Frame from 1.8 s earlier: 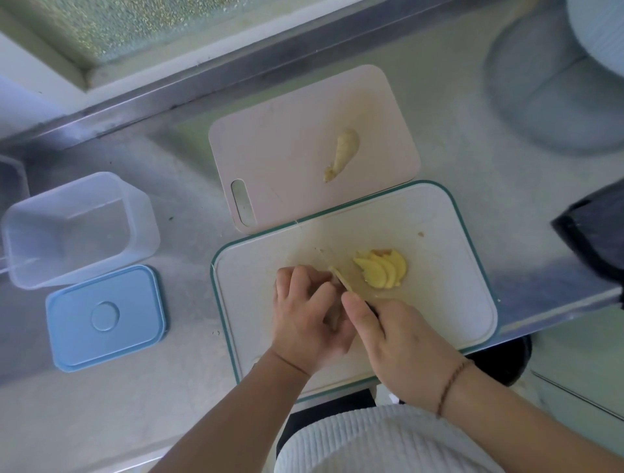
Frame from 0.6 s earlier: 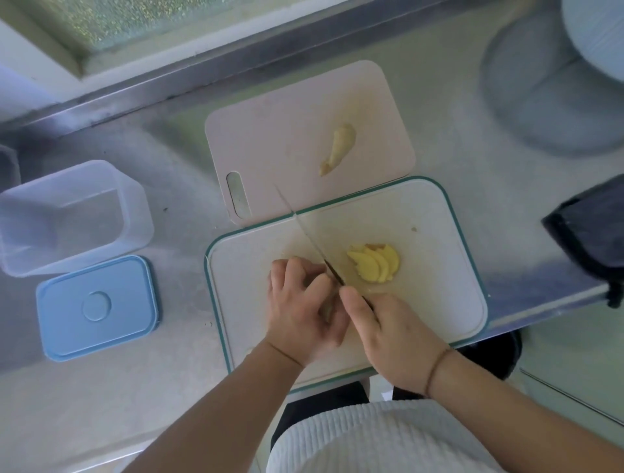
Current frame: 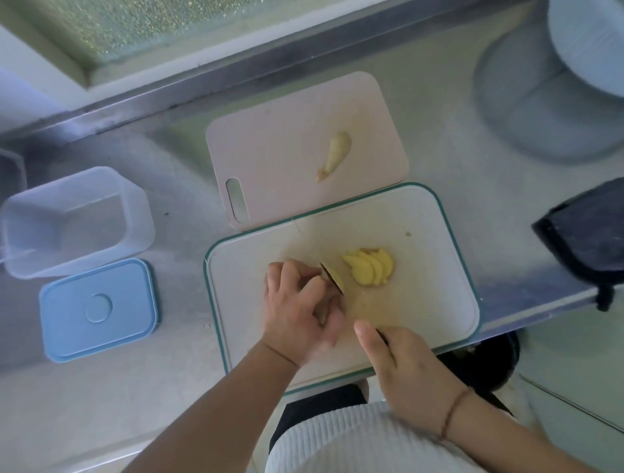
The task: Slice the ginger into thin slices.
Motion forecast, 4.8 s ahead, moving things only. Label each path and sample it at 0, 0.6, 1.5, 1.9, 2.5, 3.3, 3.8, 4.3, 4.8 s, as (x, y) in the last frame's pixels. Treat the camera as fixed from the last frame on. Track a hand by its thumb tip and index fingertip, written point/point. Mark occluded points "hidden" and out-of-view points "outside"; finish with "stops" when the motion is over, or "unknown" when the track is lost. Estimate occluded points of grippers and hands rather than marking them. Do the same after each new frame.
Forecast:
cleaver with black handle: (339, 287) (316, 250) (351, 236) (456, 219) (463, 210) (340, 267) (331, 286) (332, 288) (329, 283)
large ginger root: (322, 300) (319, 300) (320, 299) (321, 318) (321, 318) (321, 305) stops
pile of ginger slices: (370, 266) (370, 266) (370, 266) (373, 270) (374, 252) (338, 221) stops
left hand: (333, 295)/(325, 290) (333, 293)/(324, 289) (335, 297)/(321, 282) (357, 273)/(355, 239) (368, 251)/(376, 226) (334, 300)/(325, 279) (331, 292)/(326, 290) (329, 293)/(327, 283) (331, 294)/(330, 283)
right hand: (356, 323)/(375, 365) (323, 268)/(334, 312) (380, 245)/(393, 305) (477, 231)/(469, 291) (491, 236)/(478, 294) (367, 295)/(388, 336) (365, 332)/(388, 365) (374, 340)/(377, 368) (365, 329)/(377, 361)

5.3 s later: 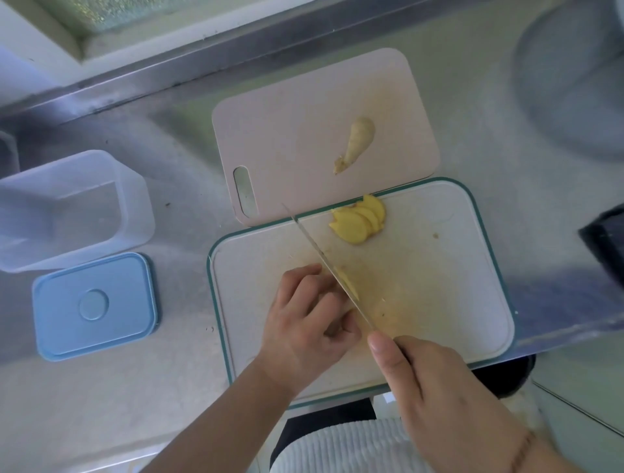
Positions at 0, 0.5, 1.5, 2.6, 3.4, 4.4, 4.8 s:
cleaver with black handle: (341, 284) (349, 284) (340, 281) (335, 267) (354, 279) (345, 259) (466, 256)
thin ginger slice: hidden hidden hidden hidden (349, 282) (349, 282) (355, 269)
left hand: (344, 300)/(341, 305) (346, 298)/(339, 299) (351, 308)/(345, 284) (351, 298)/(339, 297) (348, 302)/(340, 291) (350, 306)/(336, 287) (359, 268)/(338, 255)
right hand: (387, 346)/(400, 390) (387, 337)/(407, 387) (382, 337)/(390, 385) (356, 294)/(371, 344) (380, 318)/(413, 381) (380, 293)/(419, 349) (530, 295)/(517, 359)

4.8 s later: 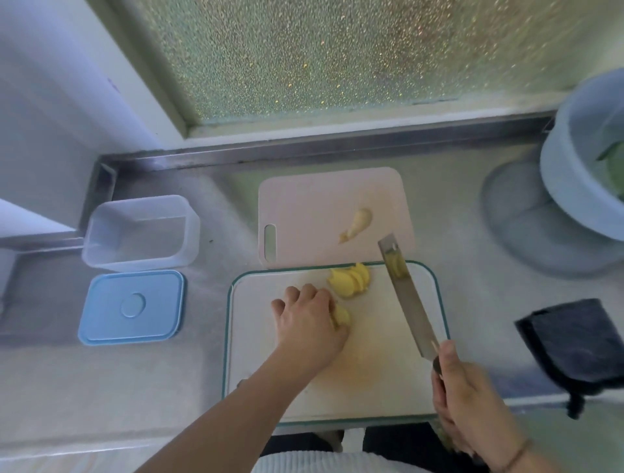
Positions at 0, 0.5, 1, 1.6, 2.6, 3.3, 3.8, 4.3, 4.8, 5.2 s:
cleaver with black handle: (413, 314) (426, 330) (426, 333) (407, 338) (400, 329) (335, 331) (326, 328) (316, 325) (315, 319) (301, 300)
large ginger root: (317, 346) (319, 349) (321, 351) (320, 338) (321, 341) (314, 346) (309, 344) (307, 343) (308, 343) (304, 339)
thin ginger slice: (340, 316) (344, 315) (348, 289) (333, 286) stops
small ginger sliver: (338, 326) (338, 326) (338, 326) (338, 326) (291, 284) stops
left hand: (343, 315)/(329, 303) (339, 313)/(333, 301) (342, 294)/(348, 281) (337, 343)/(327, 310) (283, 283)/(289, 279) (325, 340)/(317, 319) (319, 344)/(317, 321) (320, 345)/(315, 320) (323, 347)/(317, 323) (321, 329)/(318, 326)
right hand: (444, 341)/(445, 400) (447, 359)/(442, 411) (439, 359)/(440, 417) (429, 355)/(438, 418) (422, 356)/(426, 410) (355, 360)/(370, 404) unknown

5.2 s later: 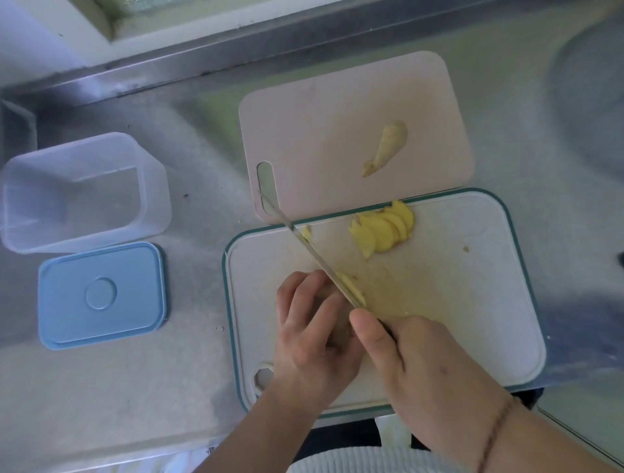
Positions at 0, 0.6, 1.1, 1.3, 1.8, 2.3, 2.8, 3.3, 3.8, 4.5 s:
cleaver with black handle: (328, 270) (326, 268) (325, 265) (334, 276) (323, 261) (316, 254) (348, 291) (432, 268) (464, 255) (432, 269)
large ginger root: (336, 318) (336, 315) (335, 315) (338, 314) (335, 312) (331, 312) (341, 317) (354, 327) stops
small ginger sliver: (306, 234) (306, 234) (306, 234) (306, 234) (306, 234) (306, 234) (306, 234) (306, 234) (306, 234) (312, 246)
oval ginger slice: hidden (352, 286) (352, 286) (352, 286) (352, 286) (352, 286) (352, 286) (352, 286) (363, 263) (361, 230)
left hand: (358, 300)/(353, 296) (360, 300)/(347, 308) (359, 305)/(352, 301) (361, 301)/(346, 309) (361, 306)/(351, 304) (358, 312)/(343, 305) (358, 309)/(346, 305) (354, 298)/(344, 266) (349, 252)/(357, 253) (324, 244)/(316, 235)
right hand: (360, 315)/(386, 370) (345, 306)/(386, 364) (337, 299)/(366, 354) (361, 326)/(391, 381) (335, 297)/(366, 353) (339, 292)/(362, 343) (377, 337)/(405, 390) (488, 340)/(499, 389) (520, 321)/(527, 378) (484, 329)/(505, 378)

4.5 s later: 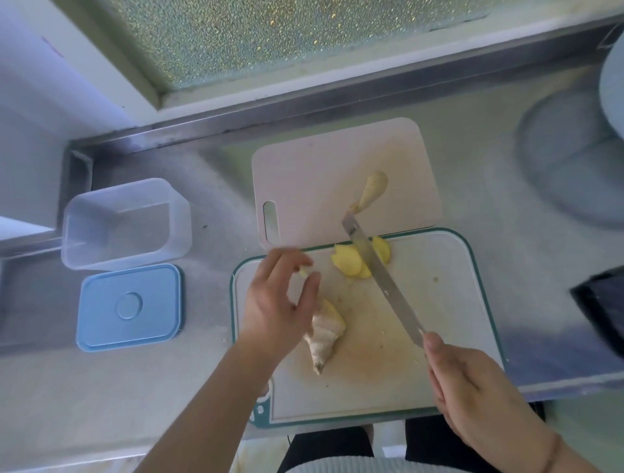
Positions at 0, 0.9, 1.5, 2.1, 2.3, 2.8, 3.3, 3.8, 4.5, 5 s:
cleaver with black handle: (393, 294) (326, 317) (319, 304) (316, 293) (322, 304) (334, 315) (343, 311) (322, 316) (313, 301) (311, 296)
left hand: (312, 270)/(306, 263) (336, 332)/(329, 313) (335, 333)/(329, 314) (337, 327)/(323, 326) (338, 329)/(322, 326) (335, 328)/(324, 326) (337, 332)/(324, 321) (337, 330)/(329, 312) (340, 329)/(328, 311) (342, 327)/(330, 314)
right hand: (424, 340)/(452, 387) (347, 373)/(366, 414) (351, 359)/(381, 410) (340, 329)/(377, 378) (345, 346)/(377, 399) (356, 354)/(391, 400) (372, 346)/(405, 395) (350, 363)/(357, 408) (342, 348)/(342, 390) (334, 337)/(365, 388)

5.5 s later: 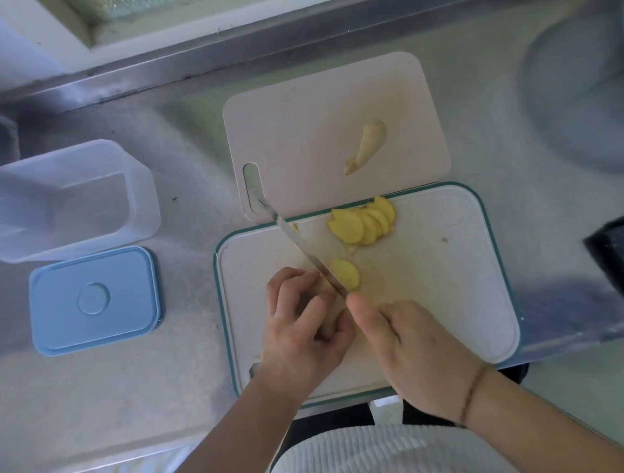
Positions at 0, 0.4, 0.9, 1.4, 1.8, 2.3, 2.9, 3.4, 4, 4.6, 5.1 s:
cleaver with black handle: (318, 264) (315, 269) (311, 265) (330, 285) (313, 264) (319, 268) (388, 191) (421, 202) (423, 214) (428, 224) (367, 295)
large ginger root: (326, 310) (322, 313) (321, 315) (323, 313) (322, 316) (326, 317) (327, 309) hidden hidden (335, 328) (327, 319)
small stack of round ginger slices: (344, 274) (344, 274) (344, 274) (344, 274) (344, 274) (344, 274) (344, 274) (360, 269) (363, 251) (335, 223) (338, 239)
left hand: (346, 305)/(327, 305) (346, 298)/(329, 304) (342, 301)/(326, 308) (344, 300)/(321, 310) (340, 300)/(326, 305) (348, 307)/(325, 308) (349, 292)/(331, 285) (358, 268)/(344, 239) (364, 246)/(341, 246) (338, 222)/(320, 202) (346, 326)/(320, 294)
right hand: (348, 303)/(392, 350) (338, 311)/(374, 355) (339, 311)/(370, 352) (361, 336)/(403, 377) (326, 289)/(349, 336) (338, 293)/(370, 349) (427, 208)/(437, 278) (461, 231)/(470, 301) (458, 244)/(465, 313) (460, 258)/(464, 324) (413, 333)/(444, 378)

